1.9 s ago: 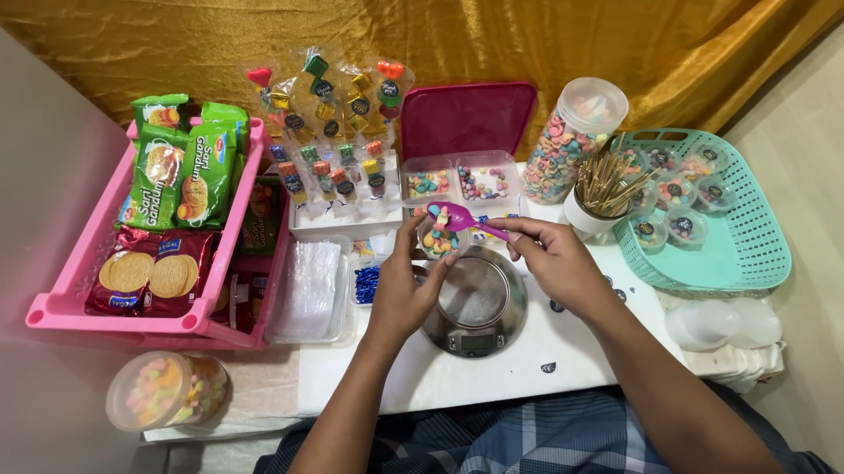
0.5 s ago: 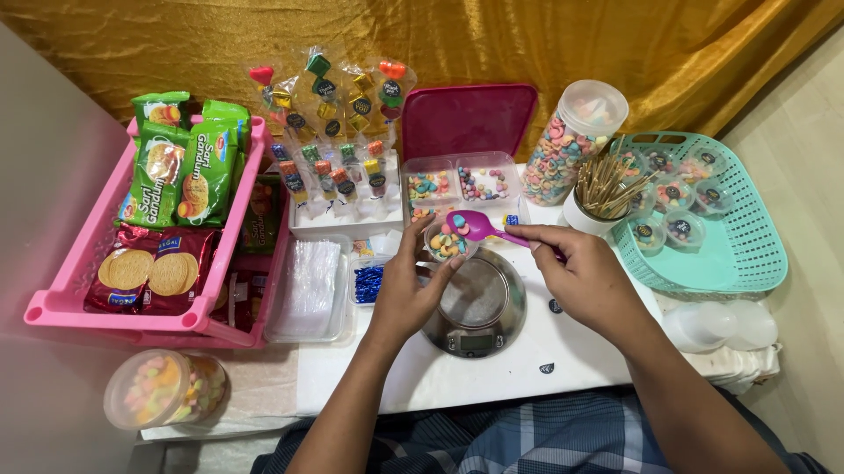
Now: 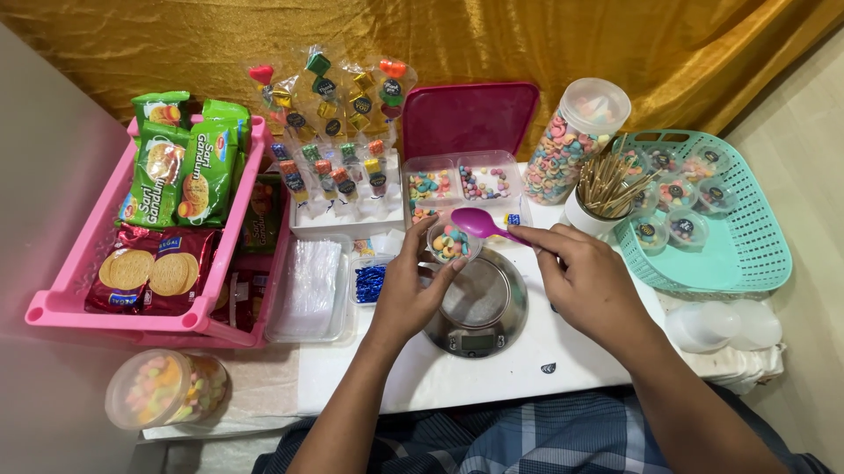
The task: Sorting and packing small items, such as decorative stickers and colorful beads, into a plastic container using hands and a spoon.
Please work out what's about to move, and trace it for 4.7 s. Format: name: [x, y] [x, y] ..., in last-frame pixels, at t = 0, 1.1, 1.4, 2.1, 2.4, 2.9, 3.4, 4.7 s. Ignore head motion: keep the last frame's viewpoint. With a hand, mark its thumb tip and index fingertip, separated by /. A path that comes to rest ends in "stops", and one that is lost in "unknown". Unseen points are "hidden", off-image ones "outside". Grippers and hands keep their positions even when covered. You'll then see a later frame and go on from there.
small clear plastic cup of pastel beads: [451, 242] [418, 218] stops
purple plastic spoon: [494, 229] [455, 234] [455, 219] [455, 210] [459, 223] [451, 215] [447, 184] [454, 174]
left hand: [462, 261]/[436, 218] [426, 238]/[391, 198] stops
right hand: [543, 247]/[513, 232] [496, 244]/[468, 238] [486, 233]/[459, 224] [480, 220]/[455, 208] [503, 246]/[470, 225] [478, 231]/[453, 220] [476, 200]/[453, 188] [478, 198]/[455, 182]

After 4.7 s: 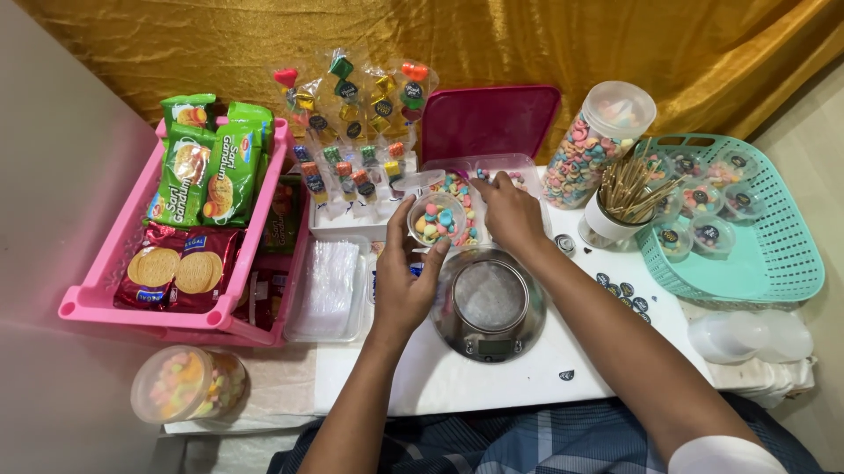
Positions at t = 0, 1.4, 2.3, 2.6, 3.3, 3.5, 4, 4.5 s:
small clear plastic cup of pastel beads: [437, 221] [431, 217] [438, 219] [436, 220] [440, 223] [446, 227] [468, 249] [476, 256]
purple plastic spoon: [472, 178] [468, 183] [474, 214] [479, 218] [490, 209] [508, 211] [511, 250] [519, 251]
left hand: [444, 240]/[409, 196] [440, 235]/[406, 192] [446, 239]/[413, 195] [445, 239]/[412, 196] [451, 241]/[418, 197] [456, 245]/[424, 202] [485, 275]/[457, 225] [490, 283]/[465, 229]
right hand: [496, 202]/[473, 186] [488, 199]/[469, 187] [499, 229]/[478, 217] [497, 228]/[477, 219] [522, 224]/[501, 209] [550, 232]/[524, 214] [569, 267]/[529, 251] [573, 269]/[530, 253]

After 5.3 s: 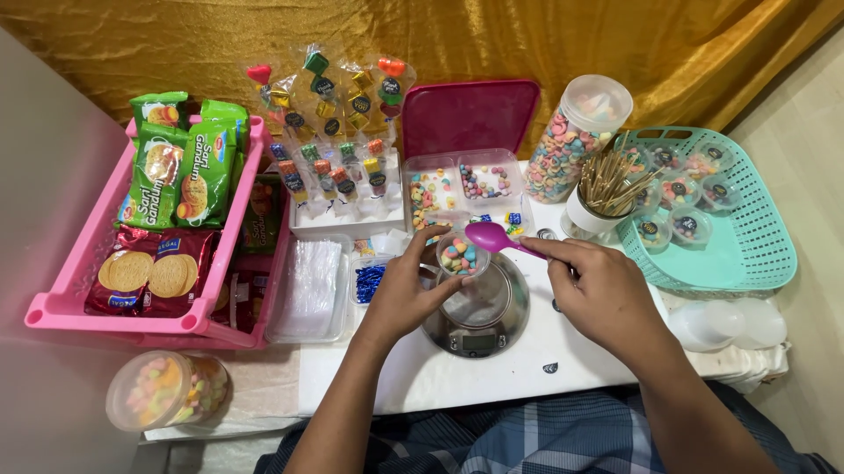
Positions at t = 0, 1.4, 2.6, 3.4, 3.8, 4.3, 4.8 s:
small clear plastic cup of pastel beads: [460, 255] [417, 216] [413, 215] [440, 230] [451, 240] stops
purple plastic spoon: [509, 242] [464, 231] [466, 208] [501, 205] [499, 228] [507, 228] [508, 237]
left hand: [471, 283]/[449, 232] [423, 237]/[393, 189] [421, 234]/[388, 185] [449, 254]/[419, 205] [461, 261]/[432, 213] [465, 267]/[438, 214] [466, 270]/[439, 216]
right hand: [557, 257]/[522, 242] [506, 243]/[471, 231] [492, 225]/[468, 211] [554, 225]/[518, 210] [556, 237]/[516, 231] [565, 238]/[526, 230] [566, 249]/[528, 240]

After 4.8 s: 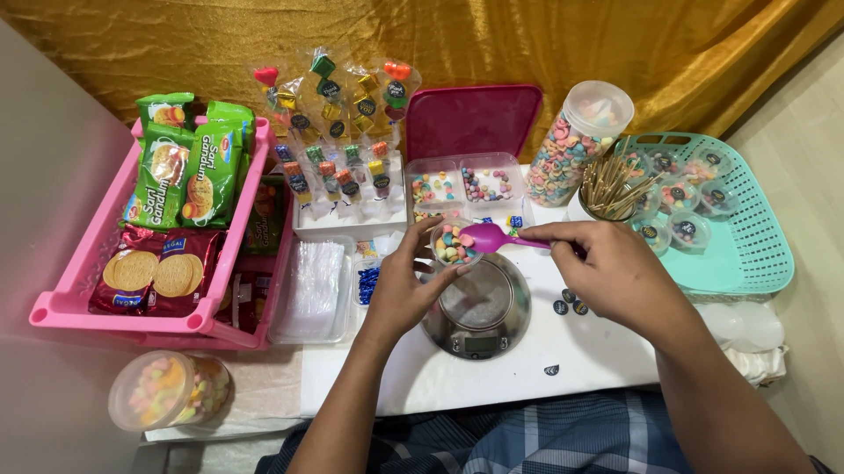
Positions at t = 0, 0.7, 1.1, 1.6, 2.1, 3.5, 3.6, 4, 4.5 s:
small clear plastic cup of pastel beads: [456, 245] [442, 231] [431, 225] [430, 227] [419, 226] [401, 214] stops
purple plastic spoon: [509, 240] [492, 189] [483, 217] [478, 229] [474, 237] [459, 219] [455, 239] [453, 214] [440, 181]
left hand: [467, 272]/[440, 219] [449, 256]/[422, 205] [432, 241]/[412, 201] [434, 239]/[414, 210] [424, 235]/[402, 205] [410, 230]/[377, 190] stops
right hand: [566, 252]/[528, 243] [552, 216]/[510, 193] [514, 221]/[494, 212] [506, 232]/[489, 229] [506, 237]/[485, 234] [495, 233]/[471, 221] [492, 254]/[471, 243] [481, 229]/[460, 219] [467, 190]/[444, 185]

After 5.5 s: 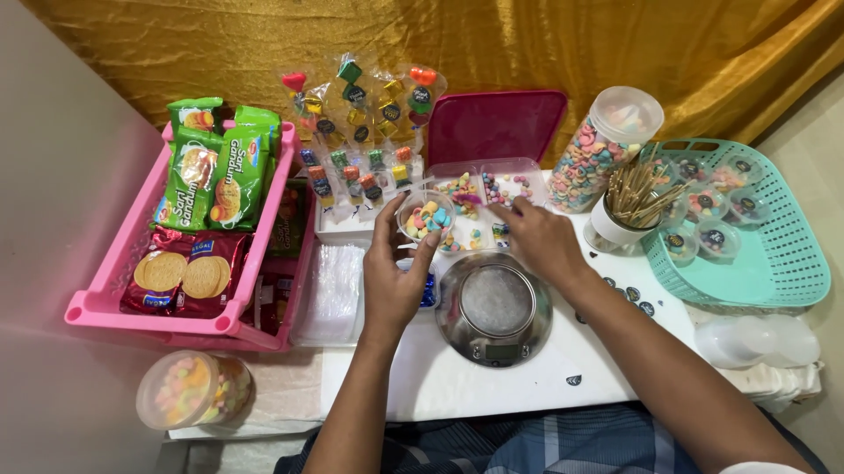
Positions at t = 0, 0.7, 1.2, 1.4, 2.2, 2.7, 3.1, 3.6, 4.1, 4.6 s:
purple plastic spoon: [480, 203] [475, 213] [474, 239] [469, 220] [474, 200] [478, 235] [481, 195] [470, 204] [485, 241] [479, 226]
right hand: [514, 223]/[489, 210] [504, 231]/[482, 219] [511, 250]/[484, 244] [503, 234]/[474, 225] [508, 215]/[484, 205] [515, 248]/[488, 241] [510, 218]/[490, 204] [497, 212]/[474, 204] [533, 257]/[499, 247] [508, 237]/[484, 232]

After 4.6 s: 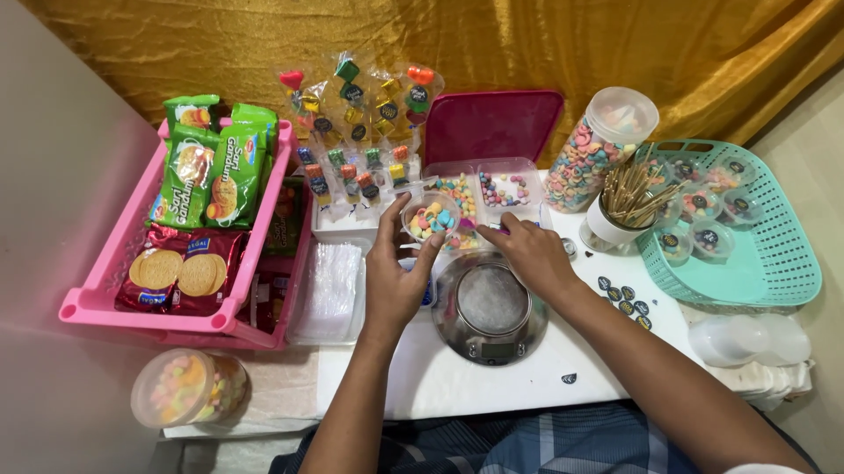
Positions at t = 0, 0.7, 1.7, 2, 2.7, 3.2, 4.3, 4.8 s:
purple plastic spoon: [475, 226] [464, 223] [528, 188] [478, 196] [470, 209] [481, 217] [477, 214] [485, 216]
right hand: [504, 238]/[480, 232] [483, 234]/[467, 226] [550, 207]/[531, 195] [507, 218]/[486, 208] [497, 222]/[475, 214] [507, 235]/[490, 223] [494, 221]/[477, 213] [508, 226]/[491, 216]

